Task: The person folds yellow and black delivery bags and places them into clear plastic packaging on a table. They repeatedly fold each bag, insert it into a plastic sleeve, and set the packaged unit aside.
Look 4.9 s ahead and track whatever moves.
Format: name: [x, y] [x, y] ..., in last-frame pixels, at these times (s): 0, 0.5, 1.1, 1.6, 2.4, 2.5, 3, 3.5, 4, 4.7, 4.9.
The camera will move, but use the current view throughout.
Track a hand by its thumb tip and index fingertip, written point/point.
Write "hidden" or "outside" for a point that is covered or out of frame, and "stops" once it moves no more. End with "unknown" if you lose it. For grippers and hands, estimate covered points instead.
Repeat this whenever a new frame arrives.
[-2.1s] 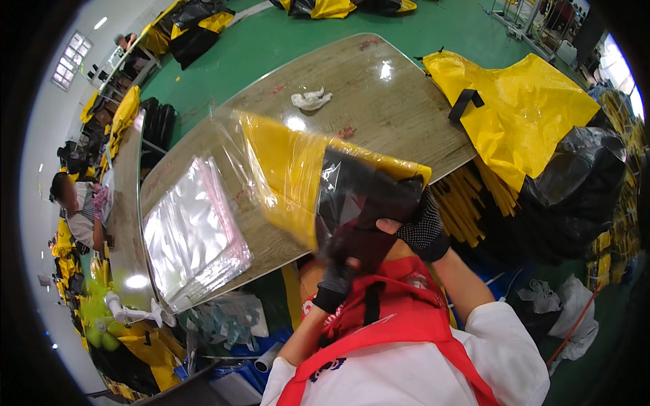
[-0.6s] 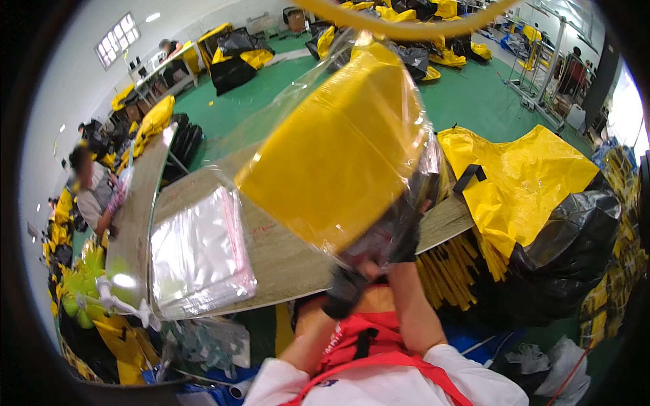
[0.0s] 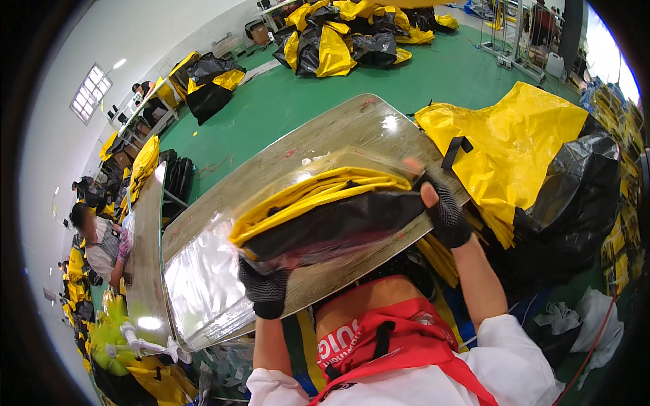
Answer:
yellow and black delivery bag: [327, 215] [305, 221] [351, 299] [352, 287] [343, 283] [340, 280] [347, 291] [330, 276] [251, 145] stops
clear plastic sleeve: [327, 211] [305, 224] [339, 283] [338, 270] [332, 268] [330, 267] [342, 285] [331, 264] [247, 151] stops
yellow and black delivery bag: [533, 167] [533, 167] [533, 167] [533, 167] [533, 167] [533, 167] [533, 167] [544, 164] [443, 197] [325, 215] [338, 227]
left hand: [295, 254]/[254, 237] [206, 242]/[224, 227] [237, 249]/[259, 243] [255, 233]/[267, 232] [239, 234]/[253, 227] [239, 242]/[247, 235] [259, 266]/[268, 257] [283, 253]/[283, 245] [336, 156]/[341, 162] [205, 275]/[203, 270] [220, 273]/[213, 269]
right hand: [414, 184]/[410, 158] [363, 145]/[350, 150] [368, 182]/[368, 190] [258, 230]/[259, 223] [330, 164]/[331, 168] [336, 160]/[329, 165] [368, 226]/[365, 219] [448, 138]/[462, 123] [366, 351]/[350, 323] [434, 162]/[445, 137] [468, 163]/[473, 153]

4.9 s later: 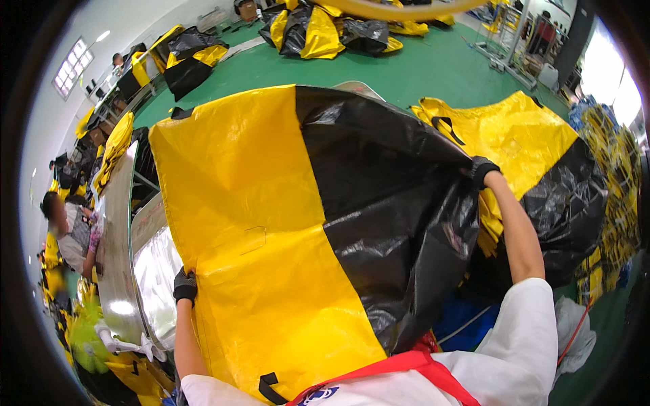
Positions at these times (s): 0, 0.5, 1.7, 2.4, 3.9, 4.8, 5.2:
yellow and black delivery bag: [315, 228] [297, 227] [344, 251] [346, 266] [327, 245] [343, 241] [299, 259]
left hand: [189, 270]/[183, 265] [354, 254]/[348, 221] [153, 245]/[140, 227] [224, 319]/[214, 289] [205, 286]/[189, 277] [399, 227]/[386, 193] [336, 232]/[338, 216]
right hand: [457, 170]/[461, 159] [302, 84]/[303, 75] [420, 305]/[414, 292] [409, 304]/[411, 282] [373, 203]/[387, 190] [463, 202]/[466, 198] [368, 263]/[347, 239]

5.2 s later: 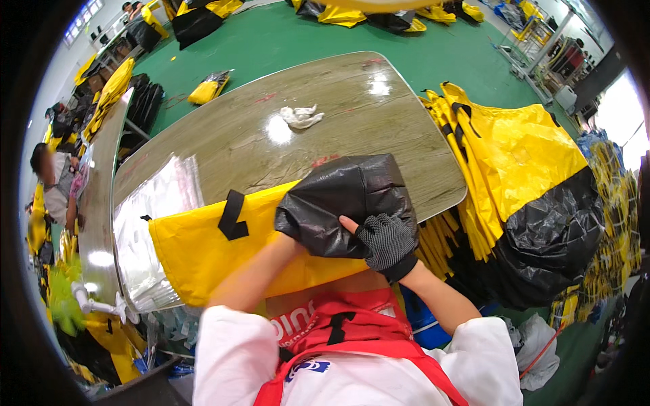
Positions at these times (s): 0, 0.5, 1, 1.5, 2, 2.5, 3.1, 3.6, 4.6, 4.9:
yellow and black delivery bag: [289, 228] [284, 238] [335, 216] [340, 220] [391, 181] [373, 180] [374, 198] [377, 248] [307, 288] [301, 289]
clear plastic sleeve: [152, 218] [152, 218] [152, 218] [152, 218] [152, 218] [152, 218] [210, 233] [221, 257] [241, 231] [256, 228]
left hand: [335, 207]/[339, 188] [187, 275]/[192, 266] [379, 192]/[357, 167] [365, 193]/[365, 169] [342, 204]/[338, 182] [292, 118]/[289, 115] [267, 227]/[268, 206] [275, 240]/[276, 219] [262, 268]/[238, 241] [248, 273]/[248, 250]
right hand: [363, 245]/[345, 216] [284, 240]/[290, 216] [295, 265]/[288, 242] [358, 264]/[363, 232] [432, 215]/[426, 204] [418, 202]/[413, 189] [428, 217]/[417, 201] [428, 256]/[420, 233] [353, 229]/[345, 228] [340, 229]/[345, 227]

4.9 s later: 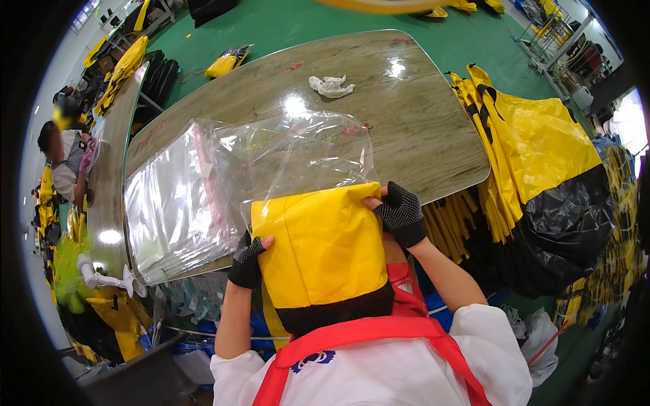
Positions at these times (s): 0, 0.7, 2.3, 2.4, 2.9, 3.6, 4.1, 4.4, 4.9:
yellow and black delivery bag: [325, 259] [333, 259] [351, 266] [331, 270] [336, 264] [321, 194] [346, 192] [330, 187] [364, 70]
clear plastic sleeve: [310, 167] [319, 173] [341, 213] [323, 230] [324, 226] [290, 171] [335, 190] [311, 176] [366, 33]
left hand: [269, 241]/[269, 218] [275, 241]/[271, 224] [307, 286]/[301, 257] [276, 277]/[283, 254] [277, 239]/[289, 232] [322, 265]/[315, 242] [337, 214]/[333, 157] [445, 251]/[458, 209] [409, 244]/[407, 231]
right hand: [369, 197]/[373, 195] [381, 214]/[386, 208] [381, 258]/[374, 240] [374, 258]/[368, 241] [381, 226]/[372, 224] [444, 254]/[409, 189] [390, 230]/[407, 182] [388, 203]/[391, 177] [423, 145]/[423, 131]

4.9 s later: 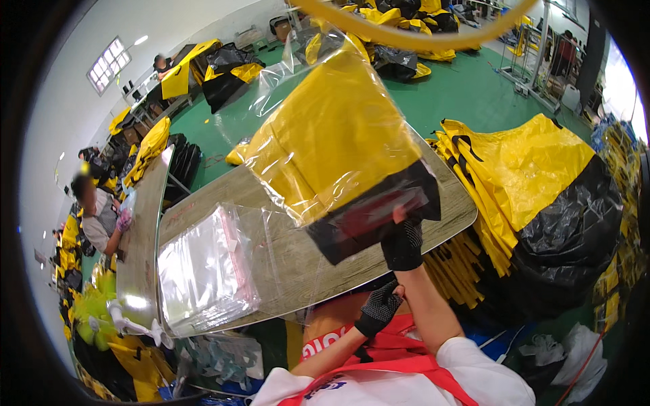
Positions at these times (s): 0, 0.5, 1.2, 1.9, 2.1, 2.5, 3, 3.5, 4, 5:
yellow and black delivery bag: [343, 157] [348, 224] [331, 238] [334, 301] [329, 290] [318, 292] [319, 300] [320, 293] [333, 295] [344, 300]
clear plastic sleeve: [325, 137] [348, 226] [332, 236] [330, 284] [325, 277] [315, 278] [317, 288] [315, 278] [327, 283] [339, 295]
left hand: [404, 291]/[401, 281] [311, 253]/[284, 224] [253, 239]/[265, 230] [231, 249]/[245, 255] [235, 231]/[251, 229] [234, 233]/[246, 231] [238, 245]/[247, 239] [207, 255]/[227, 246] [221, 263]/[235, 253] [253, 286]/[261, 277]
right hand: [397, 207]/[399, 196] [416, 227]/[436, 164] [392, 195]/[388, 194] [381, 201]/[381, 202] [350, 183]/[354, 168] [240, 223]/[241, 215] [255, 258]/[253, 239] [424, 87]/[420, 77] [366, 205]/[358, 222] [403, 244]/[390, 240]

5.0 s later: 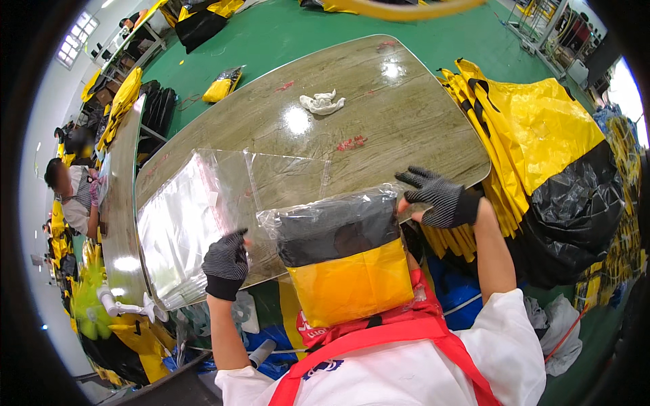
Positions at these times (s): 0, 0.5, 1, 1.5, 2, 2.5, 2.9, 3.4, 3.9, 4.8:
yellow and black delivery bag: [343, 259] [339, 266] [225, 29] [243, 72] stops
clear plastic sleeve: [338, 254] [335, 258] [224, 32] [244, 70] stops
yellow and black delivery bag: [543, 157] [543, 157] [495, 174] [425, 184] [341, 172] [343, 180] [332, 190] [337, 228] [354, 224] [331, 218]
left hand: [237, 251]/[246, 239] [296, 265]/[286, 242] [271, 90]/[298, 102] [272, 136]/[264, 127] [218, 211]/[188, 201] [384, 235]/[381, 194] [362, 192]/[355, 160] [150, 262]/[149, 265] [271, 256]/[260, 225] [194, 285]/[184, 274]
right hand: [413, 196]/[399, 190] [469, 121]/[480, 108] [410, 271]/[396, 255] [328, 337]/[324, 329] [425, 102]/[436, 60] [363, 32]/[374, 9] [384, 170]/[362, 157] [437, 249]/[412, 222] [444, 252]/[438, 191] [389, 157]/[400, 152]

